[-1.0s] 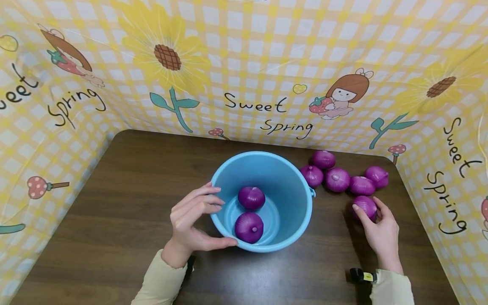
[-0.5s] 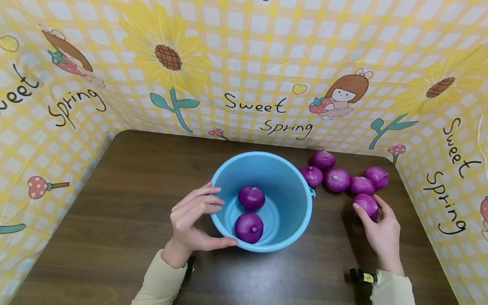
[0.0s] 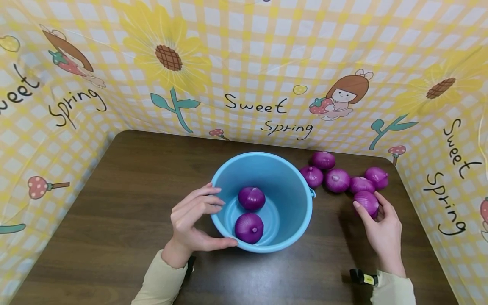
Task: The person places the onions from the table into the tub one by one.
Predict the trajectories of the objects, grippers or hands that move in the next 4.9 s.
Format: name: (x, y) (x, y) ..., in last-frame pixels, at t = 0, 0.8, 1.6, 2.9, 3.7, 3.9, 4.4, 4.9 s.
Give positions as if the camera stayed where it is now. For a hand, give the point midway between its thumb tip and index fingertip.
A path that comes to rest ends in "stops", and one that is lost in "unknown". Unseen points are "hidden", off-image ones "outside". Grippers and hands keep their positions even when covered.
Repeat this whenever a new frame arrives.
purple onion: (366, 203) (359, 197) (351, 193) (336, 188) (332, 185) (330, 183) (324, 183) (316, 186)
right hand: (356, 196) (350, 190) (342, 186) (326, 183) (322, 181) (319, 180) (314, 180) (307, 181)

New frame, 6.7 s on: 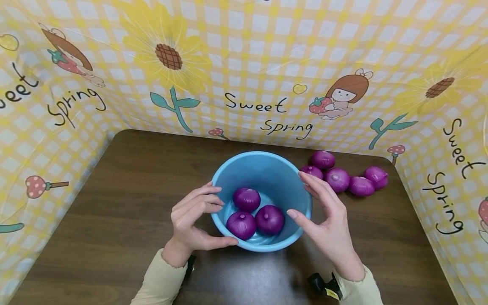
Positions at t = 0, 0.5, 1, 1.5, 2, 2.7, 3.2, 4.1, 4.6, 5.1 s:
right hand: (285, 192) (292, 190) (303, 185) (317, 181) (326, 178) (338, 173) (348, 171) (359, 165) (361, 164) (359, 172)

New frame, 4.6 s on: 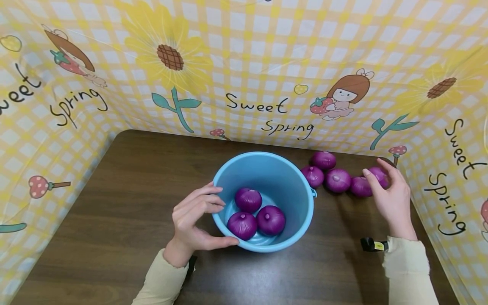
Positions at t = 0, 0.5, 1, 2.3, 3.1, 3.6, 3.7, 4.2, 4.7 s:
right hand: (362, 164) (360, 172) (354, 178) (349, 188) (350, 188) (350, 187) (351, 187) (354, 182) (350, 175)

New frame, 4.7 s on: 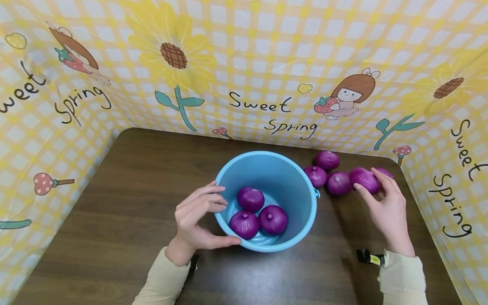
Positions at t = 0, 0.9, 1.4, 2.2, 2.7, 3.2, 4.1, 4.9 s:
purple onion: (364, 181) (351, 179) (347, 179) (342, 175) (339, 172) (333, 172) (329, 173) (318, 175)
right hand: (354, 175) (342, 175) (338, 175) (333, 172) (330, 172) (325, 173) (322, 173) (310, 175)

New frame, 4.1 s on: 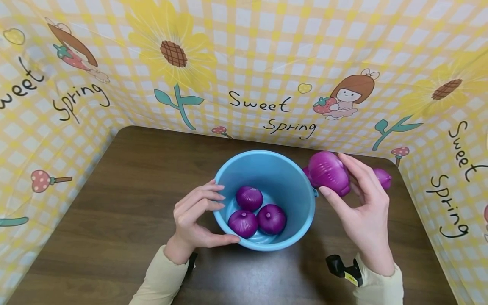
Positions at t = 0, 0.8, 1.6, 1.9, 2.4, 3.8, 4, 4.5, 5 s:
purple onion: (328, 173) (317, 175) (303, 177) (297, 179) (294, 180) (270, 192) stops
right hand: (320, 173) (309, 175) (296, 179) (290, 182) (286, 182) (291, 179) (294, 180) (299, 178) (304, 177)

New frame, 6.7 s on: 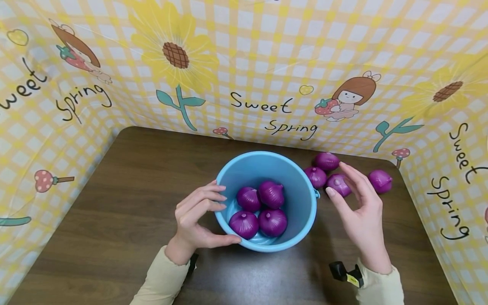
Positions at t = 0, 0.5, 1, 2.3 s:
right hand: (325, 178) (329, 175) (333, 171) (336, 170)

